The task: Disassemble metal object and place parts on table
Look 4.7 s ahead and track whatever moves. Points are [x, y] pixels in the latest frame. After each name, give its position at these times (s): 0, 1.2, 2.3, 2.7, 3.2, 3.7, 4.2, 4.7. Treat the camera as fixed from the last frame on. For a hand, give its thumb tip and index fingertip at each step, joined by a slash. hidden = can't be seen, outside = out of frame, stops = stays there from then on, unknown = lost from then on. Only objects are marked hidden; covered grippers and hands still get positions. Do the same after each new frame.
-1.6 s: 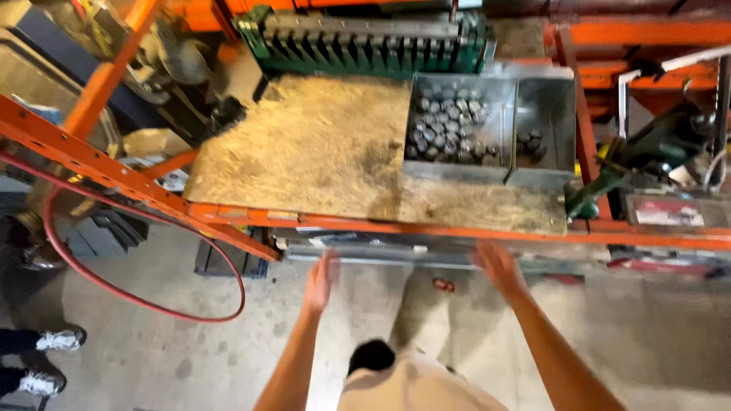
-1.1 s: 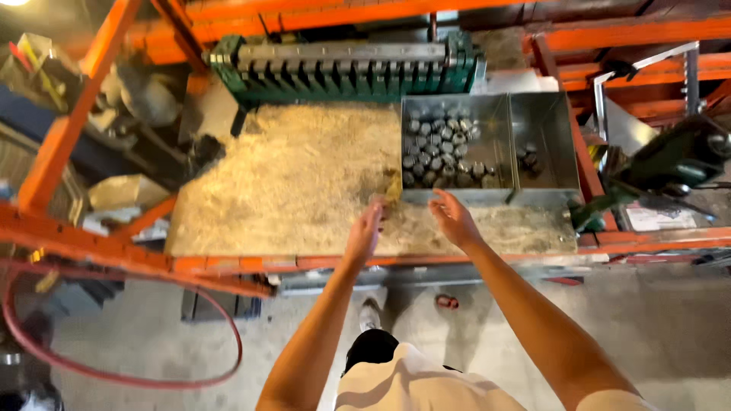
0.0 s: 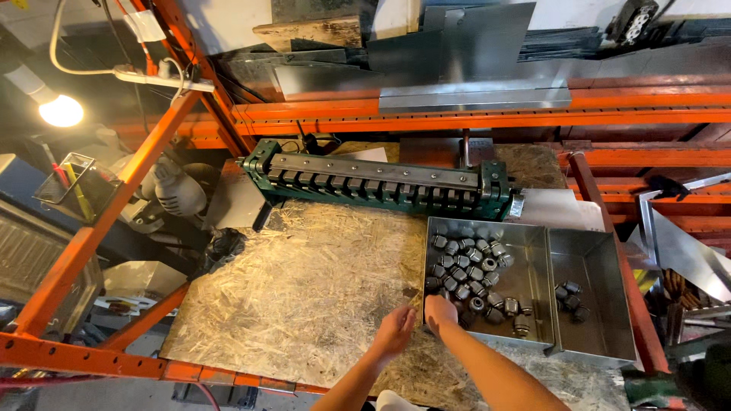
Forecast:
left hand: [415, 310]/[414, 320] [363, 251]/[362, 232] [353, 251]/[351, 230] [350, 253]/[350, 229] [353, 257]/[354, 230] [345, 239]/[355, 240] [353, 263]/[353, 225] [351, 258]/[351, 233]
right hand: [432, 306]/[430, 316] [374, 254]/[367, 233] [358, 249]/[361, 230] [359, 251]/[362, 231] [369, 254]/[368, 234] [370, 255]/[371, 235] [371, 254]/[372, 234] [364, 255]/[366, 236]

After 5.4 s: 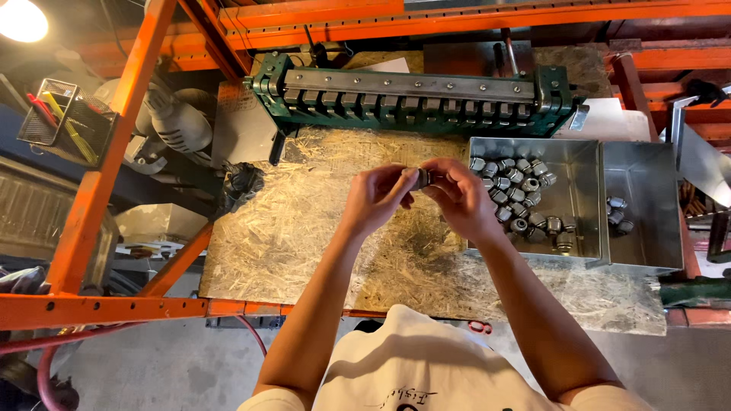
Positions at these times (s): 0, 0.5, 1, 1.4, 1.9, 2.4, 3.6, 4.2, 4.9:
threaded metal fitting body: [421, 178] [424, 177] [424, 177] [421, 180] [423, 172] [426, 176] [413, 178] [406, 178] [397, 180]
metal cap nut: [411, 178] [413, 178] [414, 175] [412, 182] [400, 168] [348, 214] [311, 217] stops
left hand: [417, 177]/[415, 174] [417, 194]/[417, 164] [414, 173]/[418, 179] [420, 166]/[418, 189] [412, 180]/[409, 162] [358, 214]/[350, 212] [371, 184]/[363, 157] [401, 187]/[401, 167] [405, 189]/[402, 167]
right hand: [423, 187]/[423, 165] [427, 188]/[429, 166] [429, 188]/[429, 167] [425, 189]/[425, 168] [430, 183]/[431, 162] [438, 189]/[438, 164] [425, 193]/[429, 168] [408, 191]/[410, 169] [425, 181]/[417, 172]

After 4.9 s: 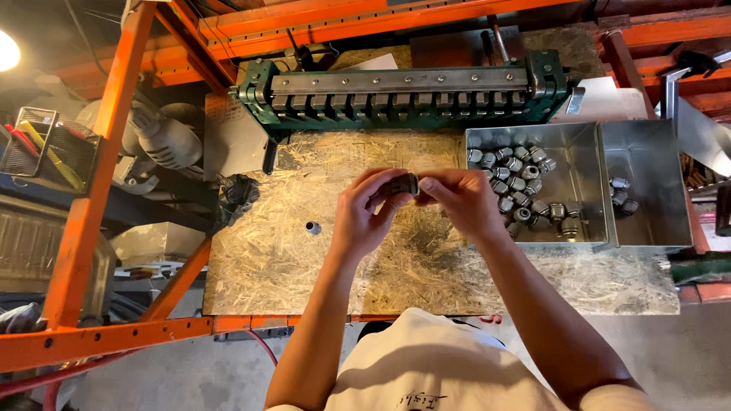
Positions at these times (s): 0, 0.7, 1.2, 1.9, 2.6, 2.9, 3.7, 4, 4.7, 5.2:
threaded metal fitting body: [399, 185] [398, 184] [398, 180] [402, 184] [404, 187] [405, 186] [406, 181] [407, 182] [407, 181] [365, 196]
thin metal lock ring: [413, 184] [413, 182] [413, 179] [418, 181] [423, 184] [425, 185] [425, 184] [427, 183] [430, 180] [424, 187]
left hand: [407, 194]/[403, 171] [407, 194]/[402, 171] [408, 191]/[402, 167] [409, 194]/[404, 169] [414, 199]/[410, 175] [414, 197]/[407, 173] [418, 193]/[412, 167] [418, 197]/[412, 168] [420, 198]/[412, 168] [380, 208]/[372, 192]
right hand: [427, 183]/[418, 174] [416, 191]/[409, 177] [419, 185]/[411, 174] [419, 195]/[417, 173] [424, 190]/[422, 174] [417, 202]/[419, 171] [422, 195]/[422, 172] [433, 187]/[429, 162] [428, 192]/[423, 172] [424, 195]/[419, 178]

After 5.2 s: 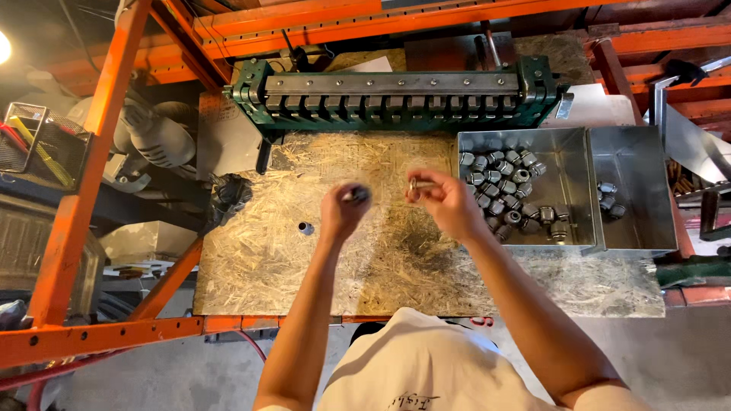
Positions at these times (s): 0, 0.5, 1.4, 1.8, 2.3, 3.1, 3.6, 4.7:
threaded metal fitting body: [356, 195] [302, 239] stops
thin metal lock ring: [412, 186] [397, 221] [367, 265] [311, 273] [309, 263] stops
threaded metal fitting body with lock ring: hidden hidden hidden hidden hidden [502, 209] [498, 208] [405, 179]
metal cap nut: hidden hidden hidden hidden hidden hidden [495, 209] [397, 180]
left hand: [371, 208]/[364, 192] [311, 242]/[300, 233] [372, 264]/[374, 256] [316, 270]/[312, 264] [319, 265]/[307, 253] [372, 272]/[371, 263] [399, 240]/[396, 224] [399, 195]/[392, 167]
right hand: [414, 195]/[408, 178] [403, 225]/[395, 217] [373, 266]/[368, 258] [449, 220]/[447, 212] [505, 210]/[512, 201] [494, 214]/[505, 206] [491, 215]/[505, 203] [413, 189]/[413, 167]

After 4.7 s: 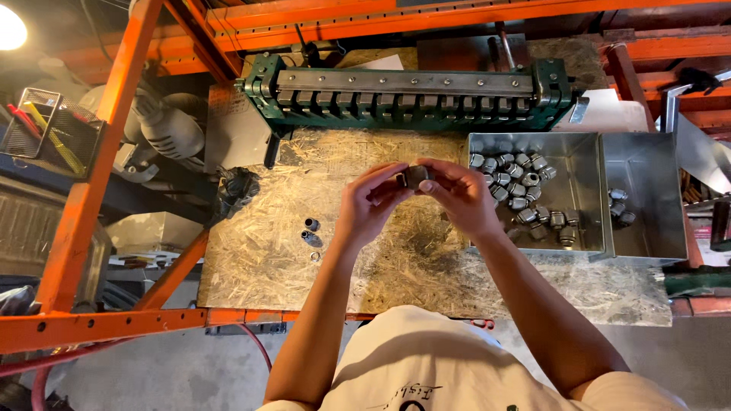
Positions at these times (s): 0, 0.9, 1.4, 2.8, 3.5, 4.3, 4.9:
left hand: [411, 192]/[405, 163] [414, 196]/[408, 166] [404, 191]/[402, 177] [418, 198]/[421, 171] [419, 197]/[425, 165] [419, 192]/[424, 165] [424, 198]/[420, 151]
right hand: [424, 187]/[426, 164] [426, 184]/[421, 168] [417, 197]/[419, 178] [432, 194]/[434, 172] [428, 187]/[432, 166] [429, 184]/[434, 161] [429, 182]/[434, 160]

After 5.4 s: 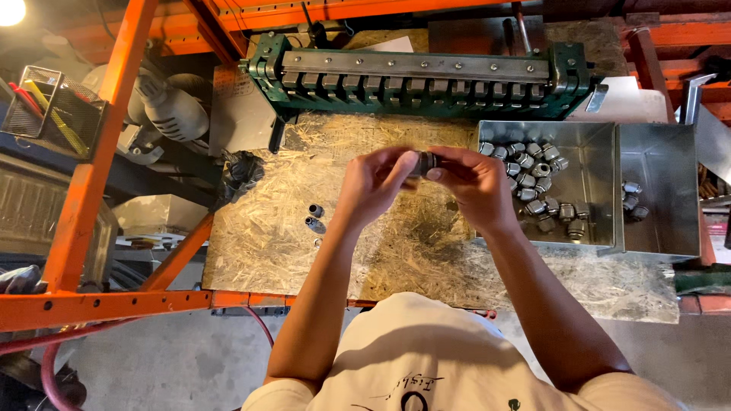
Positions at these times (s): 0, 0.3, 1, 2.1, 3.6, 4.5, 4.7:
threaded metal fitting body with lock ring: [426, 163] [429, 158] [425, 158] [430, 160] [410, 166] stops
metal cap nut: [415, 164] [415, 159] [409, 162] [331, 195] stops
left hand: [414, 156]/[417, 164] [411, 163]/[421, 138] [413, 183]/[420, 147] [336, 197]/[335, 198] [406, 175]/[405, 151] stops
right hand: [428, 174]/[431, 149] [434, 163]/[435, 144] [429, 165]/[430, 146] [438, 175]/[444, 152] [414, 186]/[419, 141] [420, 181]/[418, 154] [422, 174]/[416, 158]

